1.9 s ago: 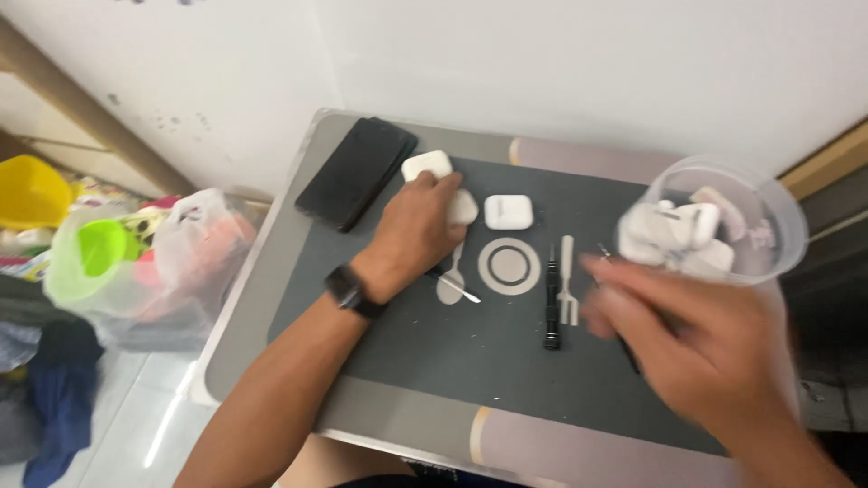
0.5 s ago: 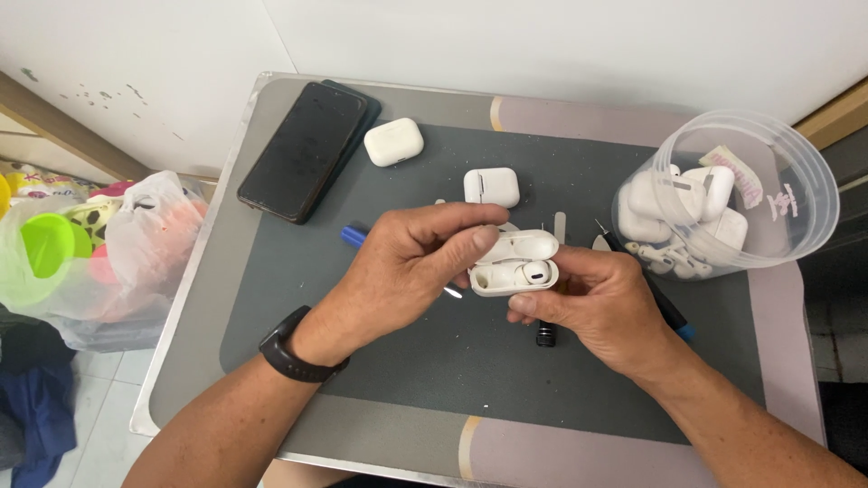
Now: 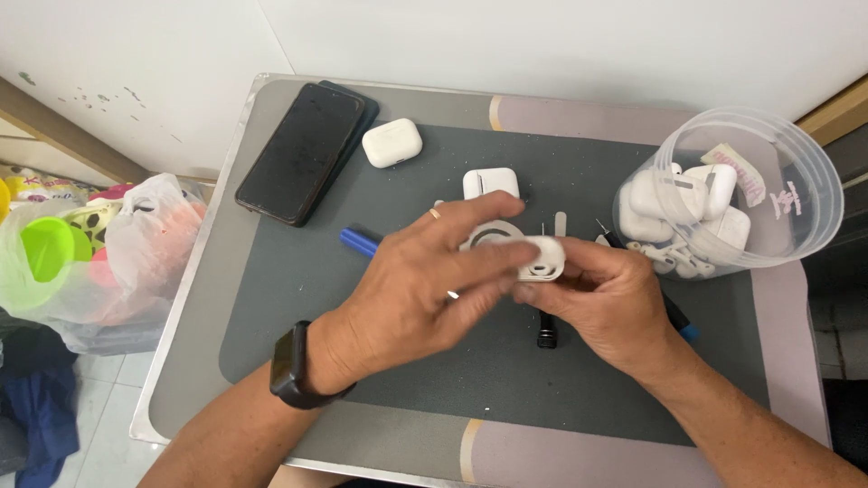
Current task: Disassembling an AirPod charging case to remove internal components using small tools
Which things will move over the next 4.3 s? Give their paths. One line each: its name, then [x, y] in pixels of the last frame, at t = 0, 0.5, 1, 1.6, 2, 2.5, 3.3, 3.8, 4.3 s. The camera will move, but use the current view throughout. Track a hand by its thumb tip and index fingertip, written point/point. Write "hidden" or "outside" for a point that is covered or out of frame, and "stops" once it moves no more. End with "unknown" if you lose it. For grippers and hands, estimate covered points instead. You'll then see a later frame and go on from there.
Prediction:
white AirPods charging case shell: [537, 260] [522, 271] [511, 274] [511, 261] [523, 271] [519, 262] [520, 270] stops
white earbud: [540, 268] [527, 272] [514, 275] [418, 224] [375, 201] stops
left hand: [508, 274]/[530, 249] [510, 277]/[524, 223] [514, 285]/[518, 254] [410, 187]/[392, 184] [504, 280]/[513, 219] [504, 280]/[518, 243] [504, 269]/[519, 257] [505, 265]/[521, 256] [502, 255]/[513, 258]
right hand: [516, 293]/[517, 253] [508, 304]/[507, 279] [502, 308]/[509, 297] [519, 287]/[509, 272] [521, 294]/[516, 247] [514, 294]/[513, 244] [516, 287]/[518, 247] [513, 290]/[516, 246] [510, 290]/[507, 247]

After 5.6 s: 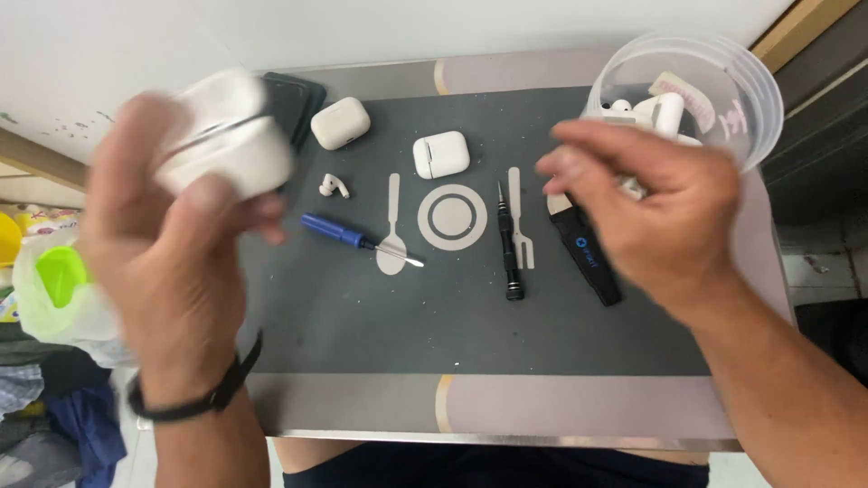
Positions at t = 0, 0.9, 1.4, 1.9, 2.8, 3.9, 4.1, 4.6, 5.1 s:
white AirPods charging case shell: [228, 142] [443, 334] [446, 336] [452, 339] [449, 338] [442, 346] [432, 343] [431, 343] [447, 355]
black iFixit pry tool: [585, 249] [567, 235] [592, 305] [527, 374] [492, 362] [463, 371] [473, 360] [464, 371] [482, 383]
left hand: [224, 178]/[166, 104] [442, 361]/[430, 326] [436, 358]/[430, 329] [436, 359]/[436, 338] [438, 361]/[433, 336] [437, 371]/[429, 341] [433, 365]/[420, 335] [433, 363]/[414, 323] [438, 379]/[437, 345]
right hand: [559, 156]/[560, 131] [574, 271]/[573, 228] [601, 310]/[600, 284] [516, 363]/[536, 343] [498, 335]/[540, 344] [480, 345]/[530, 371] [491, 352]/[511, 345] [490, 361]/[512, 355] [496, 378]/[537, 379]

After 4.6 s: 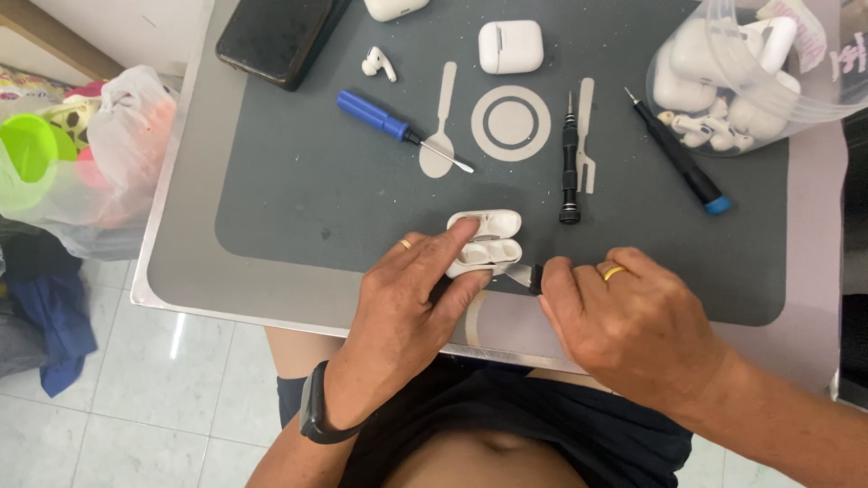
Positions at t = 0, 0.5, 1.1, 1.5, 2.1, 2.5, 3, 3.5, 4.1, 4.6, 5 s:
white AirPods charging case shell: [486, 249] [504, 260] [491, 261] [492, 254] [496, 245] [493, 245] [488, 236] [498, 245] [480, 252] [451, 251] [443, 253]
case inner assembly with circuit board: hidden hidden hidden hidden hidden hidden hidden hidden hidden [570, 177] [543, 127]
black iFixit pry tool: [532, 277] [546, 290] [518, 285] [517, 282] [608, 245] [601, 252] [617, 191] stops
left hand: [481, 272]/[473, 223] [487, 288]/[498, 249] [490, 291]/[471, 216] [484, 281]/[470, 206] [487, 267]/[473, 186] [495, 270]/[488, 203] [492, 266]/[468, 185] [499, 274]/[477, 187] [499, 274]/[476, 187] [464, 275]/[458, 220] [439, 276]/[431, 257]
right hand: [543, 278]/[568, 275] [542, 298]/[590, 302] [522, 297]/[557, 304] [519, 289]/[554, 314] [581, 255]/[588, 226] [575, 249]/[579, 227] [553, 236]/[570, 210] [537, 262]/[535, 232] [548, 257]/[563, 278] [592, 199]/[586, 202] [565, 146]/[563, 153]

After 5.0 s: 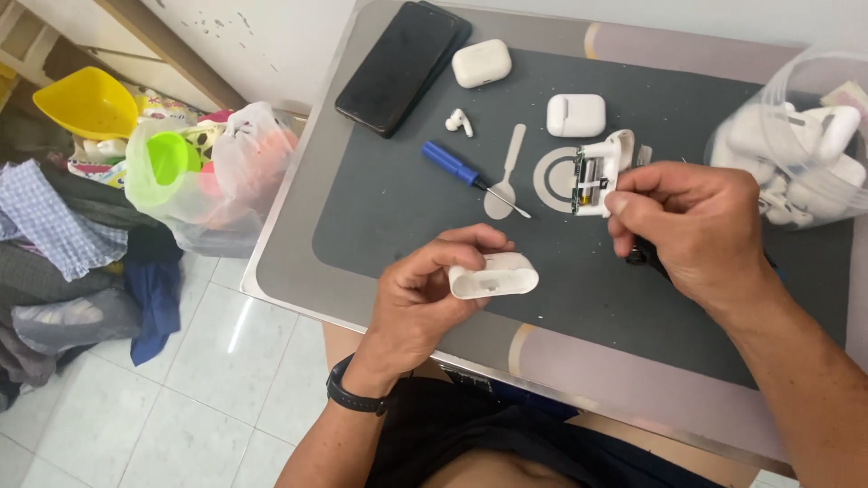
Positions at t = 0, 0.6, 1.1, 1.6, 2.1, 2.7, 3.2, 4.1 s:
white AirPods charging case shell: [494, 278] [428, 209] [402, 191] [399, 175] stops
case inner assembly with circuit board: [594, 180] [581, 210] [591, 212] [607, 190] [603, 184] [601, 178] [620, 199] [632, 207]
white case lid: hidden hidden hidden hidden [638, 184] [636, 190] [650, 179] [620, 167]
left hand: [489, 292]/[485, 274] [426, 222]/[428, 199] [441, 195]/[431, 138] [628, 205]/[634, 148] [602, 209]/[627, 142] [594, 192]/[615, 130] [613, 209]/[633, 175] [604, 188]/[615, 156]
right hand: [612, 198]/[610, 204] [600, 229]/[600, 234] [611, 233]/[607, 240] [630, 236]/[619, 232] [654, 196]/[676, 174] [647, 198]/[656, 151] [645, 186]/[661, 159] [633, 226]/[612, 193]

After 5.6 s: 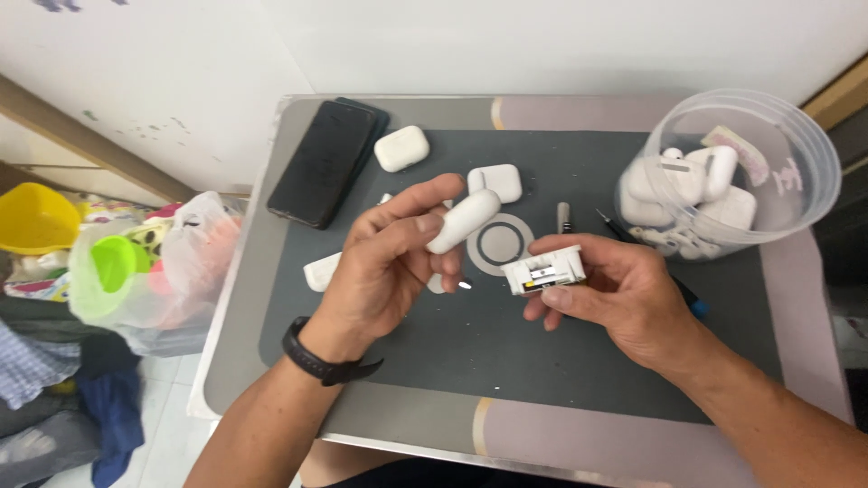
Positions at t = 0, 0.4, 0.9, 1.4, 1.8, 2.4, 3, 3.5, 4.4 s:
case inner assembly with circuit board: [544, 271] [547, 273] [548, 277] [547, 251] [530, 253] [533, 256] [522, 315] [514, 313] [520, 325]
white case lid: [464, 220] [464, 220] [370, 313] [374, 302] stops
black iFixit pry tool: [599, 314] [599, 314] [599, 314] [599, 314] [599, 314] [599, 314] [599, 314] [596, 268] [597, 231]
black precision screwdriver: [564, 226] [564, 226] [564, 226] [564, 226] [564, 226] [564, 226] [564, 226] [564, 226] [628, 257]
left hand: [434, 221]/[461, 186] [448, 227]/[456, 196] [363, 317]/[358, 292] [547, 273]/[560, 234] [522, 268]/[532, 232] [526, 268]/[537, 232] [516, 328]/[519, 304] [501, 325]/[484, 319] [496, 329]/[518, 312]
right hand: [545, 295]/[530, 253] [547, 298]/[531, 255] [550, 305]/[529, 255] [597, 233]/[555, 244] [571, 245]/[546, 238] [577, 248]/[545, 242] [619, 275]/[629, 264] [618, 287]/[663, 307] [591, 248]/[594, 234]

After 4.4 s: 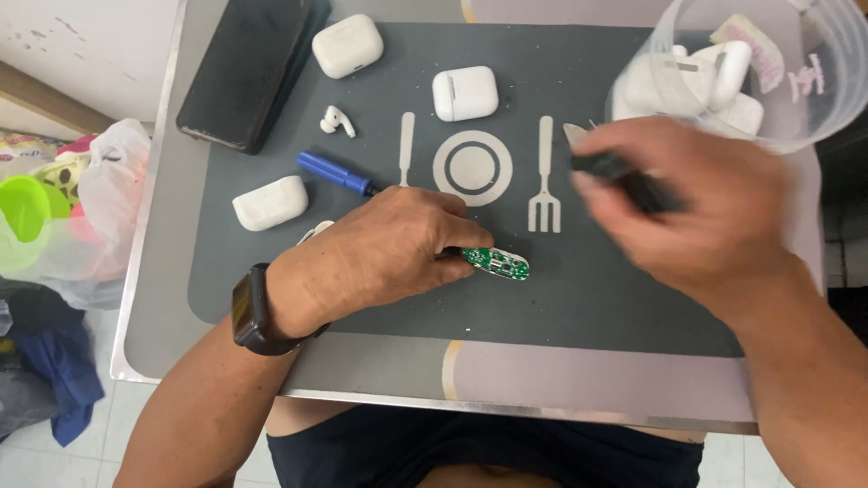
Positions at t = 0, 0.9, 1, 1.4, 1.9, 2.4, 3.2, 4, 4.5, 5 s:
case inner assembly with circuit board: [495, 263] [508, 247] [508, 255] [499, 236] [496, 239] [494, 229] [491, 235] stops
black precision screwdriver: [624, 179] [601, 214] [601, 204] [616, 206] [595, 223] [590, 188] [542, 222] hidden hidden hidden
left hand: [468, 268]/[493, 248] [521, 278]/[530, 189] [548, 317]/[526, 199] [500, 269]/[525, 188] [501, 259]/[498, 222] [478, 243]/[470, 244] [475, 245]/[446, 250] stops
right hand: [583, 167]/[590, 148] [564, 193]/[593, 173] [563, 184]/[579, 173] [572, 178]/[608, 167] [549, 206]/[585, 190] [539, 179]/[583, 162] [545, 210]/[536, 223] [510, 207]/[494, 193] [537, 219]/[474, 201] [506, 209]/[499, 190]

